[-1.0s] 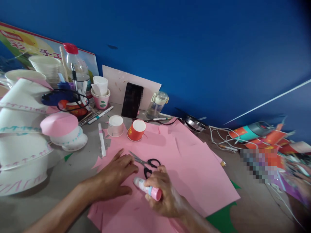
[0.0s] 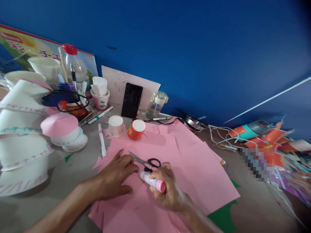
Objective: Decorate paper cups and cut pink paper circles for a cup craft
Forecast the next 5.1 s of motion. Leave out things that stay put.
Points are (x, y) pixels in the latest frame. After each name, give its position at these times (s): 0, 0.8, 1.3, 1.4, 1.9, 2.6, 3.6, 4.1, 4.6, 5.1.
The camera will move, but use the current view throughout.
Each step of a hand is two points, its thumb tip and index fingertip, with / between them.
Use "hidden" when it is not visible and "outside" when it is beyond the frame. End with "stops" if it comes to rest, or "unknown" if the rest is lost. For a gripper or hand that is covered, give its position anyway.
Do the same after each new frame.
pink and white glue stick: (153, 181) (152, 182) (152, 182) (147, 188) (150, 184) (146, 185) (179, 154) (160, 133) (151, 119) (159, 122)
red paper cup with gold symbol: (136, 130) (136, 130) (136, 130) (136, 130) (136, 130) (136, 130) (136, 130) (136, 130) (136, 133) (147, 158)
left hand: (128, 189)/(138, 173) (129, 189)/(138, 173) (128, 190)/(138, 173) (129, 189)/(139, 173) (128, 188)/(138, 173) (129, 188)/(138, 172) (128, 184)/(139, 170) (127, 184)/(137, 170) (125, 177)/(134, 172) (124, 176)/(131, 175)
right hand: (154, 183)/(150, 180) (153, 184)/(150, 181) (153, 185)/(150, 181) (150, 190)/(147, 185) (152, 187)/(148, 183) (150, 188)/(146, 184) (180, 160)/(180, 153) (157, 138)/(160, 133) (150, 122)/(151, 119) (158, 130)/(166, 119)

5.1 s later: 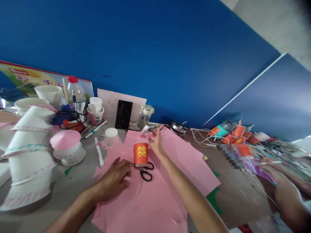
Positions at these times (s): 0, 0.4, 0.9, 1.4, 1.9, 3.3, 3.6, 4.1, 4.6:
pink paper circle: (132, 179) (132, 180) (131, 188) (130, 172) (135, 173) (139, 174) (138, 174) (138, 177) (140, 173)
left hand: (123, 181)/(128, 178) (124, 182)/(132, 175) (125, 183)/(128, 181) (127, 160)/(124, 154) (132, 165)/(132, 164) (136, 171)/(132, 179) (136, 171)/(131, 178) (138, 173)/(138, 173) (136, 168)/(135, 175)
right hand: (149, 137)/(155, 127) (157, 152)/(157, 145) (155, 165)/(154, 156) (139, 174)/(138, 164) (143, 168)/(146, 177) (145, 171)/(140, 173) (145, 171)/(139, 173) (143, 173)/(137, 176) (138, 179)/(142, 160)

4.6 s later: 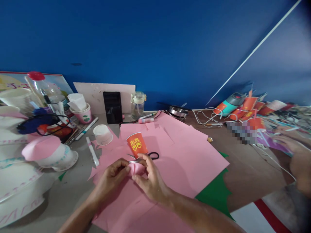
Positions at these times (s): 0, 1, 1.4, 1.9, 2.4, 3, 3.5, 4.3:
pink and white glue stick: (146, 120) (146, 120) (146, 120) (146, 120) (146, 120) (146, 120) (143, 119) (129, 159)
pink paper circle: (136, 169) (134, 169) (133, 174) (135, 173) (132, 172) (133, 176) (126, 174) hidden
left hand: (131, 165)/(131, 172) (128, 164)/(128, 171) (130, 165)/(132, 170) (131, 171)/(131, 173) (127, 163)/(122, 174) (132, 170)/(125, 181) (128, 170)/(132, 159) (124, 167)/(123, 156)
right hand: (133, 176)/(137, 155) (133, 177)/(137, 157) (134, 175)/(138, 157) (136, 171)/(140, 157) (136, 171)/(138, 159) (149, 121)/(147, 121) (145, 120)/(144, 119) (134, 160)/(134, 156)

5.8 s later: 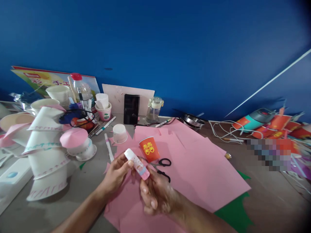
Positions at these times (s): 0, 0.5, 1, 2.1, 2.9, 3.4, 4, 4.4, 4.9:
pink and white glue stick: (137, 164) (139, 164) (169, 159) (169, 175) (168, 177) (166, 180) (165, 182) (167, 181) (167, 180)
pink paper circle: hidden hidden (151, 187) (158, 184) (162, 188) stops
left hand: (134, 161)/(135, 161) (133, 161)/(137, 160) (147, 184)/(152, 185) (155, 220)/(165, 200) (156, 225)/(169, 206) (155, 227)/(169, 208) (157, 231)/(170, 210) (156, 229)/(169, 207) (154, 226)/(169, 204)
right hand: (147, 163)/(145, 190) (143, 190)/(148, 163) (167, 164)/(162, 151) (169, 183)/(163, 170) (167, 184)/(162, 177) (164, 185)/(159, 178) (163, 188)/(158, 180) (165, 187)/(160, 180) (166, 185)/(161, 179)

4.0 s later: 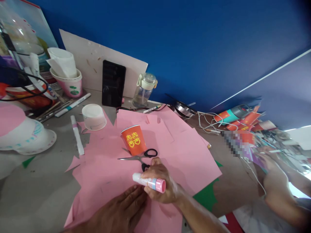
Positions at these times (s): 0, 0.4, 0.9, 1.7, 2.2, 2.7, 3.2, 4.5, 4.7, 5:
pink and white glue stick: (149, 182) (152, 182) (153, 180) (155, 178) (157, 190) (150, 185) (165, 173) (154, 173) (151, 177) (148, 172)
left hand: (134, 222)/(150, 202) (133, 221)/(150, 200) (131, 219)/(150, 198) (135, 223)/(149, 199) (133, 227)/(148, 204) (139, 227)/(147, 203) (138, 230)/(151, 200) (135, 226)/(148, 201) stops
right hand: (146, 185)/(141, 178) (148, 184)/(143, 178) (150, 182)/(145, 177) (153, 183)/(149, 174) (160, 204)/(149, 192) (152, 197)/(141, 184) (168, 183)/(156, 170) (154, 177)/(148, 170) (150, 184)/(144, 175) (145, 179)/(142, 168)

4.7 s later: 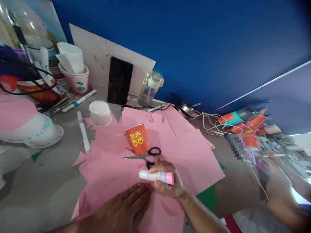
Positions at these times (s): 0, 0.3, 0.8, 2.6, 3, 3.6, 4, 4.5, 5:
pink and white glue stick: (156, 176) (154, 171) (154, 176) (147, 104) (133, 97) stops
left hand: (137, 220)/(152, 198) (137, 221)/(154, 197) (138, 224)/(152, 198) (140, 208)/(149, 197) unknown
right hand: (155, 182)/(149, 174) (150, 178)/(147, 166) (150, 181)/(146, 173) (142, 108)/(144, 102) (133, 101)/(132, 98) (150, 111)/(148, 105) (152, 166)/(144, 166) (141, 165)/(137, 168) (149, 163)/(144, 168)

